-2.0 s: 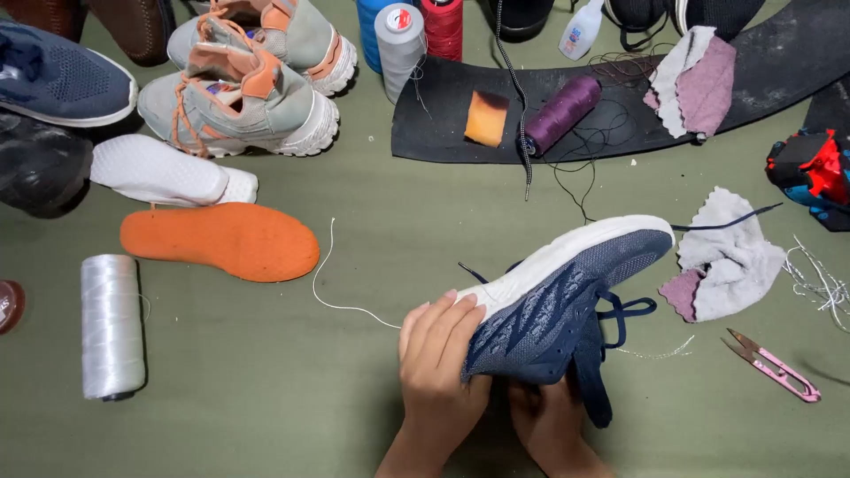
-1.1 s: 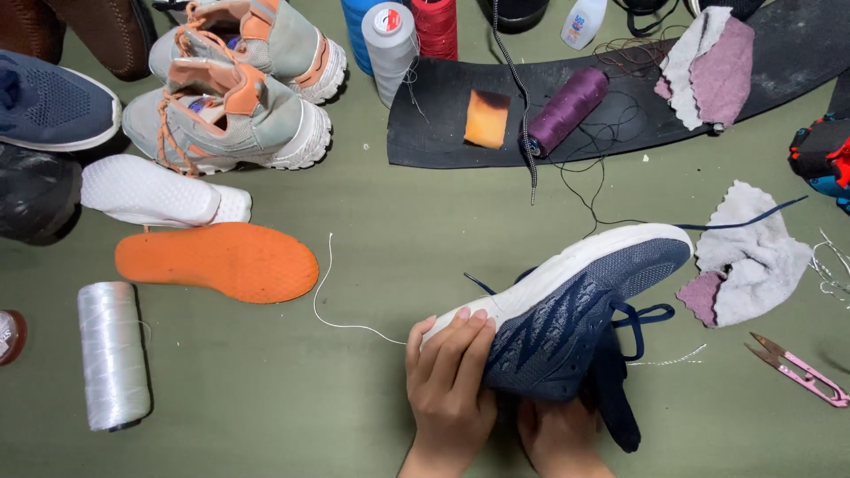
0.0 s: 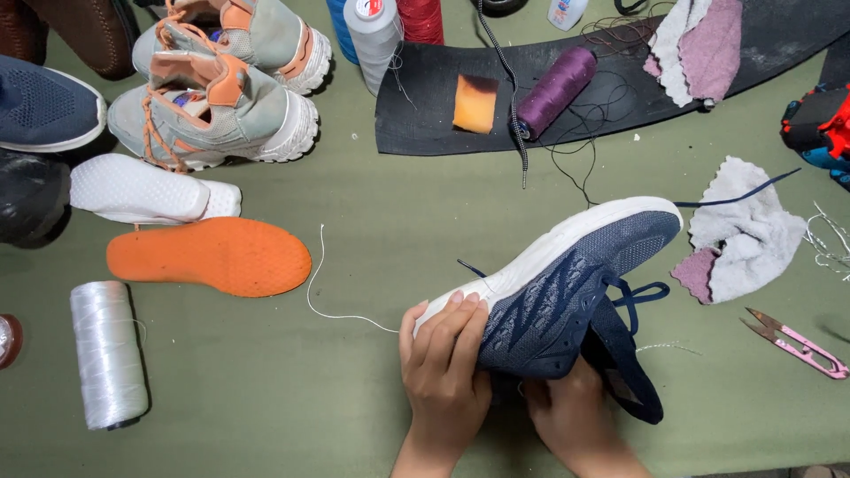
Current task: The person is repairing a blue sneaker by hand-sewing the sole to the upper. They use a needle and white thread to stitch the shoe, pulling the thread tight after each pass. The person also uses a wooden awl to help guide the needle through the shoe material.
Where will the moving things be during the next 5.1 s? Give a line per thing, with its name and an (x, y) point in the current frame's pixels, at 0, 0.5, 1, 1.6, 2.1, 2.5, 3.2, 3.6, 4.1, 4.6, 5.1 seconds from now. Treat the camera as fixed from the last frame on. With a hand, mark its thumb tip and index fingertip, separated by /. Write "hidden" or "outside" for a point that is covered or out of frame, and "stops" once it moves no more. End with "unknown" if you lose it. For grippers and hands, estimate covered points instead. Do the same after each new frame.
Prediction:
blue knit sneaker with white sole: (558, 293) (557, 296) (556, 297) (557, 295) (562, 307) (560, 314) (558, 321) (552, 321) (556, 318) (571, 324) (541, 299)
length of white sewing thread: (345, 316) (346, 318) (346, 317) (344, 318) (348, 316) (340, 321) (360, 349) (405, 358) (497, 319) (399, 375) (447, 398)
left hand: (451, 349)/(486, 309) (459, 345)/(488, 310) (459, 348)/(483, 312) (453, 355)/(491, 310) (475, 357)/(499, 323) (451, 298)/(473, 284) (495, 298)/(489, 296) (483, 271)/(481, 275) (487, 318)/(471, 323) (513, 368)/(509, 374) outside/(425, 472)
right hand: (532, 376)/(528, 340) (522, 372)/(517, 336) (522, 376)/(519, 356) (539, 380)/(535, 352) (543, 379)/(530, 405) (520, 387)/(528, 410) (526, 395)/(538, 395) (525, 390)/(530, 387) (520, 387)/(527, 388) (526, 384)/(532, 365) (523, 381)/(529, 376)

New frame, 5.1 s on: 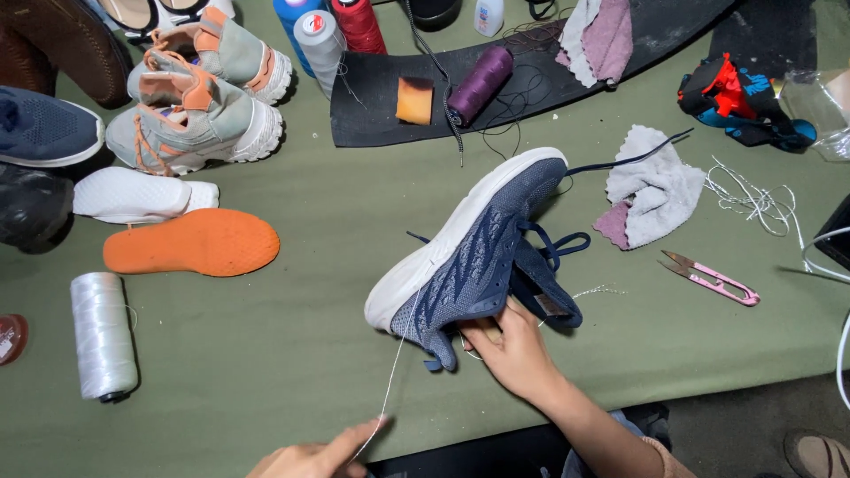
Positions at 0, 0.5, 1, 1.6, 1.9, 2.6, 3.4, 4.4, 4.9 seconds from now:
blue knit sneaker with white sole: (475, 252) (477, 258) (483, 261) (486, 268) (491, 270) (489, 268) (486, 263) (473, 220) (473, 223)
length of white sewing thread: (400, 348) (472, 356) (534, 334) (470, 382) (470, 379) (468, 380) (470, 383) (465, 361) (466, 357)
left hand: (349, 477)/(382, 415) (469, 313)/(413, 270) (396, 304)/(423, 273) (409, 295)/(426, 276) (412, 299)/(427, 280) (410, 304)/(427, 277) (415, 288)/(425, 279) (394, 265)/(392, 241) (395, 259)/(396, 236)
right hand: (464, 325)/(472, 322) (479, 324)/(472, 295) (467, 324)/(467, 312) (467, 322)/(469, 347) (472, 329)/(469, 330) (470, 332)/(469, 324) (474, 325)/(473, 342) (439, 271)/(422, 268) (440, 275)/(427, 261)

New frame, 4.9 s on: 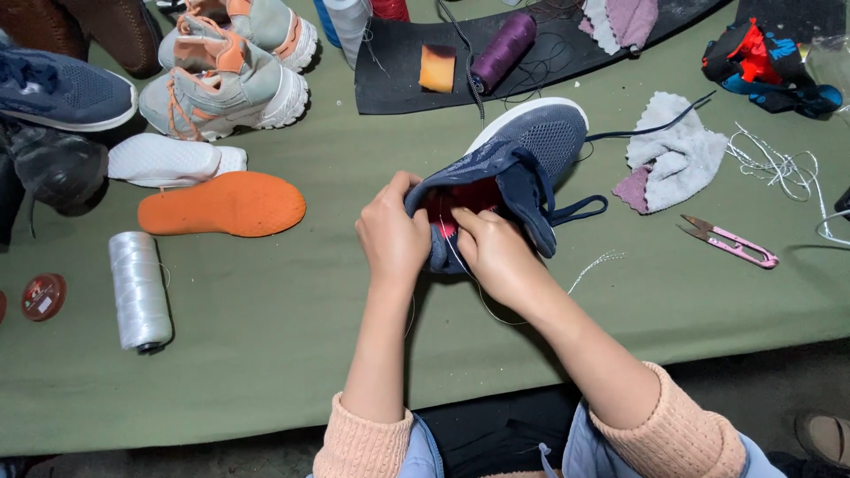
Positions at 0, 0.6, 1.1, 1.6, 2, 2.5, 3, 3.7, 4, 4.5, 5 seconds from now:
blue knit sneaker with white sole: (495, 181) (506, 187) (518, 232) (513, 237) (516, 243) (515, 240) (510, 186) (499, 174) (500, 185) (504, 181) (507, 180)
wooden-handled awl: hidden hidden hidden hidden hidden hidden hidden hidden (497, 281) (480, 262) (490, 249)
length of white sewing thread: (486, 309) (492, 316) (594, 265) (594, 261) (597, 263) (603, 266) (489, 299) (483, 298) (467, 292) (567, 277) (482, 296)
left hand: (419, 216)/(420, 194) (419, 225)/(428, 199) (436, 243)/(457, 237) (434, 249)/(448, 235) (437, 246)/(453, 236) (435, 247)/(452, 229) (419, 219)/(431, 200) (420, 222)/(425, 200) (420, 229)/(425, 207) stops
right hand: (463, 229)/(449, 219) (476, 231)/(480, 251) (486, 285)/(483, 282) (488, 297)/(486, 293) (497, 318)/(495, 309) (506, 326)/(513, 313) (479, 232)/(481, 256) (456, 203)/(488, 231) (475, 256)/(465, 218) (468, 255)/(465, 227) (481, 245)/(472, 228)

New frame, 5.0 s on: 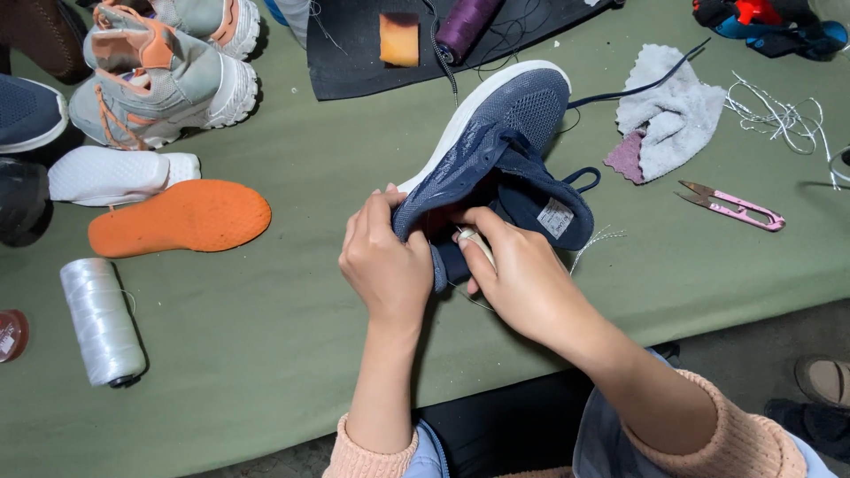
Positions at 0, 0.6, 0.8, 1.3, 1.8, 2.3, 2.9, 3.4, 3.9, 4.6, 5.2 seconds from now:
wooden-handled awl: (477, 248) (475, 254) (480, 262) (485, 276) (481, 275) (481, 275) (482, 274) stops
length of white sewing thread: (473, 301) (475, 301) (468, 297) (456, 284) (480, 305) (479, 306) (455, 286) (451, 280) stops
left hand: (398, 232)/(402, 206) (400, 234)/(401, 204) (399, 233)/(401, 204) (399, 232)/(402, 205) (397, 234)/(400, 207) (395, 237)/(398, 208) (397, 229)/(398, 206) (406, 217)/(397, 203) stops
right hand: (466, 246)/(455, 226) (473, 239)/(453, 223) (474, 228)/(450, 222) (463, 239)/(454, 230) (462, 237)/(449, 229) (462, 237)/(449, 231) (461, 238)/(450, 234) (459, 233)/(454, 231) stops

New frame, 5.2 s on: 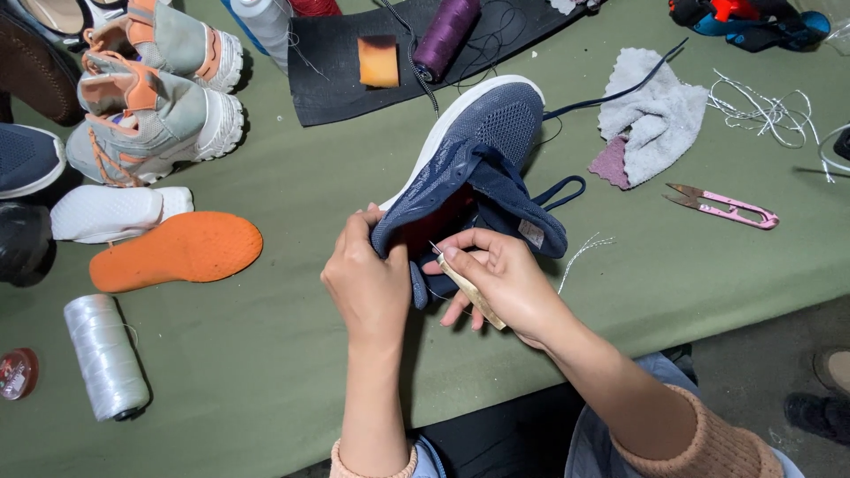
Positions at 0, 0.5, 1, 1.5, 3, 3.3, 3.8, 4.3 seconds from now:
wooden-handled awl: (469, 287) (464, 287) (468, 288) (468, 286) (441, 254) stops
length of white sewing thread: (441, 296) (435, 293) (430, 286) (431, 286) (377, 352) stops
left hand: (391, 233)/(379, 225) (390, 237)/(379, 224) (395, 238)/(378, 224) (404, 238)/(372, 214) (414, 250)/(394, 253) (418, 253)/(394, 254) (412, 251)/(398, 253) (384, 251)/(393, 255)

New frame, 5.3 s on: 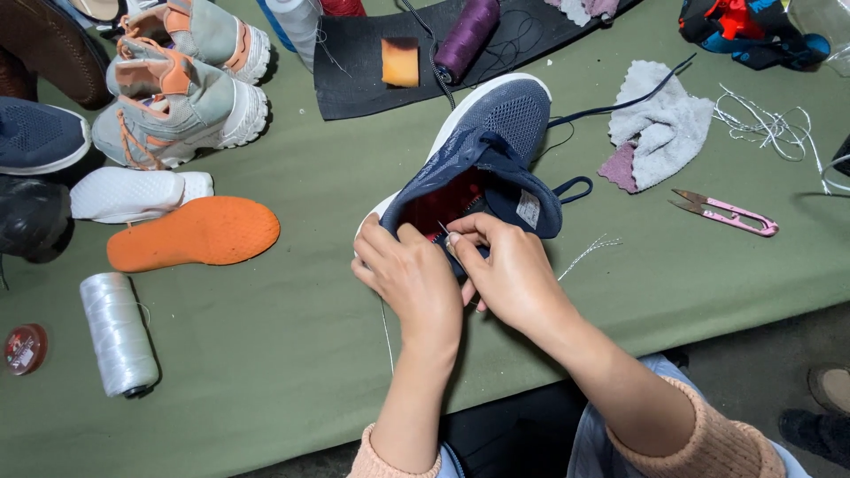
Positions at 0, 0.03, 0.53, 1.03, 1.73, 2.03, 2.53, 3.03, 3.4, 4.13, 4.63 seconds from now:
wooden-handled awl: (453, 244) (453, 244) (455, 246) (458, 253) (458, 254) (460, 257) (462, 259) stops
left hand: (399, 243)/(413, 248) (399, 245)/(413, 248) (407, 245)/(414, 250) (401, 243)/(412, 251) (402, 251)/(413, 258) (404, 253)/(413, 259) (407, 254)/(413, 255) (414, 247)/(415, 251) (418, 246)/(416, 250) stops

